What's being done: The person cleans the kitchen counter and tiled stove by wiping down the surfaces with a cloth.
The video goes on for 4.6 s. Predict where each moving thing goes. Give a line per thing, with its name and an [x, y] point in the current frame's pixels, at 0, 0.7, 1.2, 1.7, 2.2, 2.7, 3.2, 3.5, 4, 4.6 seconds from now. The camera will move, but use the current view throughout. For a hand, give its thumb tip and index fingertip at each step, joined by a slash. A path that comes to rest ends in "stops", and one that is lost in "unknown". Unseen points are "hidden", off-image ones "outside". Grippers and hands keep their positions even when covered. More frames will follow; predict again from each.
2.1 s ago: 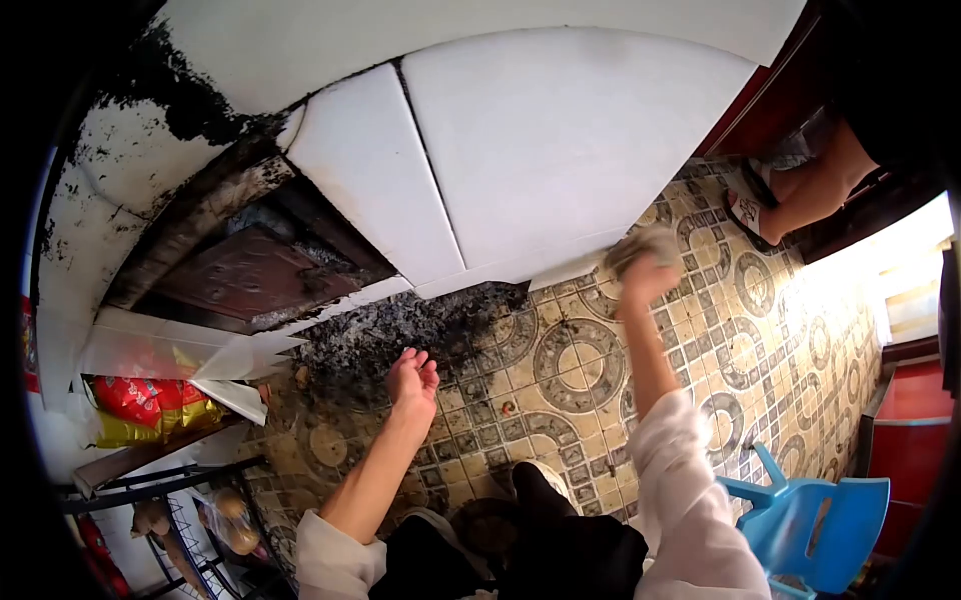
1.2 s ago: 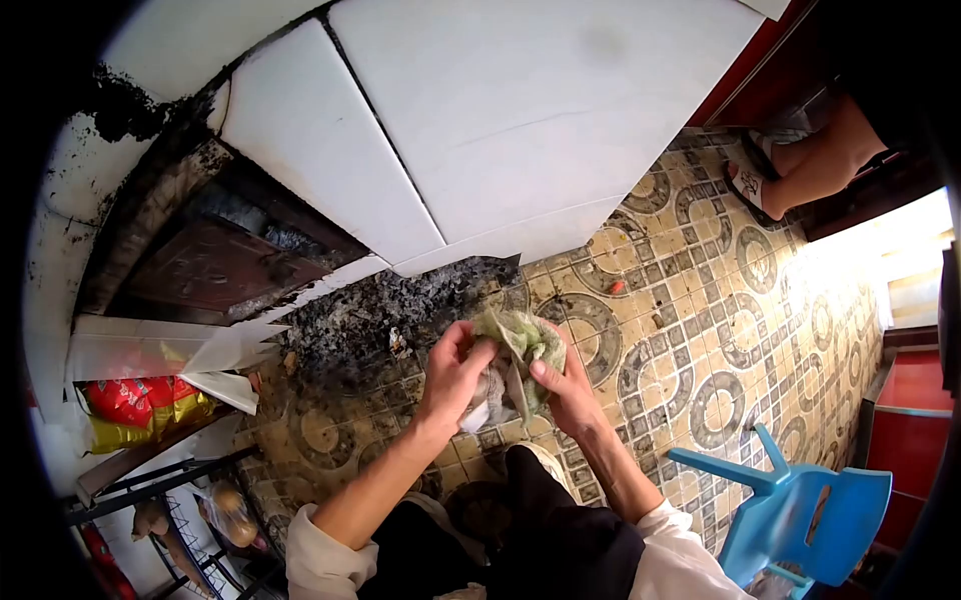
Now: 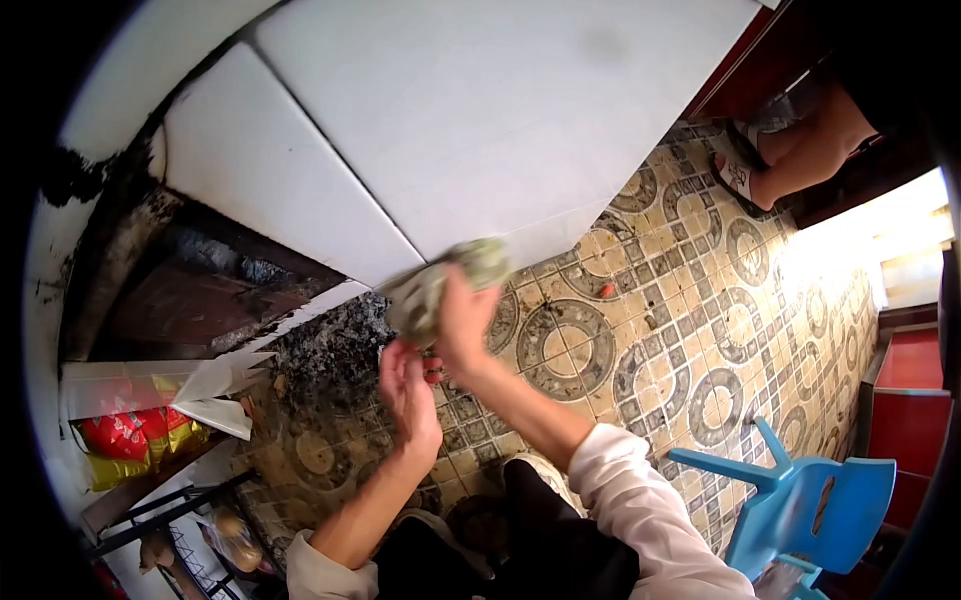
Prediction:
green and white cleaning cloth: [447, 285] [390, 303] [388, 291] [364, 224] [768, 173] [219, 216] [781, 127] hidden outside [68, 437]
left hand: [411, 354]/[412, 340] [414, 351]/[418, 348] [389, 346]/[396, 340] [396, 324]/[405, 310] [390, 349]/[398, 333] [418, 341]/[432, 331] [407, 340]/[418, 332] [407, 335]/[419, 323] [378, 319]/[383, 305] unknown
right hand: [460, 265]/[498, 250] [378, 277]/[371, 274] [379, 269]/[379, 257] [337, 229]/[381, 182] [777, 145]/[780, 147] [263, 244]/[196, 186] [799, 117]/[782, 110] unknown

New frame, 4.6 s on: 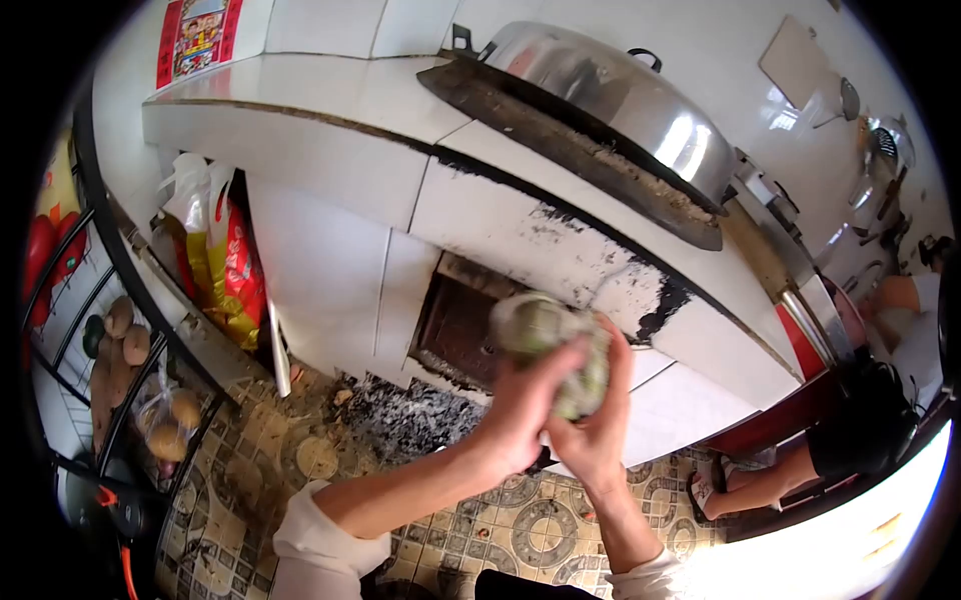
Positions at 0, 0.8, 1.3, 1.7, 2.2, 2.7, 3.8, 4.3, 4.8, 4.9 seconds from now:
green and white cleaning cloth: [556, 348] [661, 322] [339, 189] [692, 358] [475, 242] [734, 384] [727, 453] [629, 500] [561, 446] [541, 448]
left hand: [583, 349]/[582, 332] [636, 335]/[664, 294] [386, 204]/[358, 168] [684, 371]/[699, 349] [480, 261]/[438, 193] [737, 386]/[770, 366] [615, 501]/[613, 491] [546, 514]/[548, 510] [522, 510]/[525, 506] [521, 513]/[524, 511]
right hand: [548, 396]/[593, 326] [727, 346]/[734, 327] [705, 335]/[723, 318] [775, 381]/[781, 355] [827, 435]/[840, 408] [811, 463]/[816, 444] [714, 448]/[731, 448] [637, 492]/[632, 494] [565, 446]/[572, 439] [542, 444]/[545, 438]

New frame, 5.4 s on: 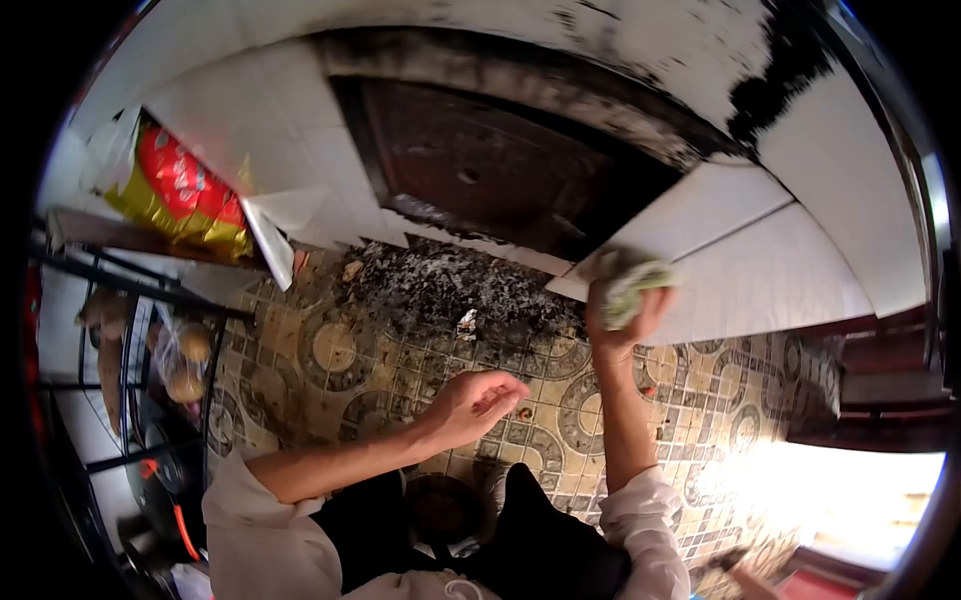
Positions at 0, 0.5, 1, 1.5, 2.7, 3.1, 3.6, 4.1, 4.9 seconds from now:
green and white cleaning cloth: [629, 285] [458, 350] [484, 263] [428, 354] [307, 164] [275, 191] [309, 298] [185, 128] [267, 275]
left hand: [517, 399]/[523, 395] [452, 332]/[467, 329] [441, 232]/[468, 234] [432, 303]/[438, 319] [335, 173]/[321, 159] [283, 181]/[260, 155] [327, 279]/[327, 250] [198, 105]/[174, 109] [250, 212]/[276, 218]
right hand: [601, 283]/[630, 268] [438, 395]/[479, 316] [580, 405]/[586, 381] [577, 408]/[574, 394] [569, 408]/[561, 400] [577, 406]/[569, 401] [556, 405]/[549, 401] [550, 404]/[545, 399] [425, 385]/[423, 366]

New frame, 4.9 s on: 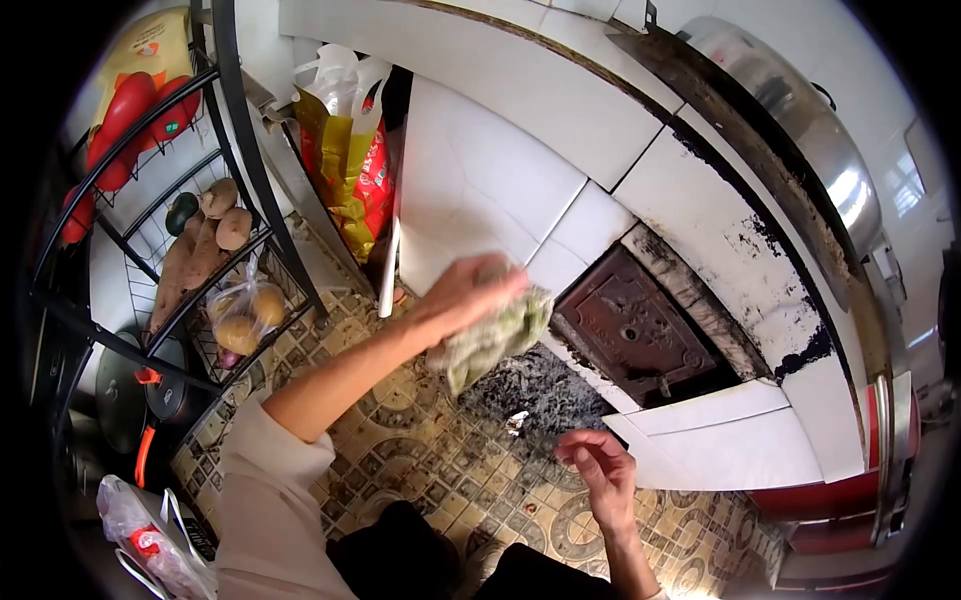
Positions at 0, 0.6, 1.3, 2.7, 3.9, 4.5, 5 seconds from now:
green and white cleaning cloth: [493, 330] [486, 219] [483, 219] [532, 441] [494, 367] [535, 204] [481, 348]
left hand: [522, 284]/[512, 292] [513, 183]/[496, 188] [507, 182]/[493, 184] [532, 426]/[531, 439] [500, 366]/[513, 348] [553, 222]/[524, 180] [493, 355]/[485, 333]
right hand: [581, 452]/[572, 441] [560, 499]/[555, 484] [570, 488]/[562, 475] [534, 463]/[546, 442] [562, 438]/[553, 430] [574, 450]/[564, 442] [571, 462]/[562, 454]

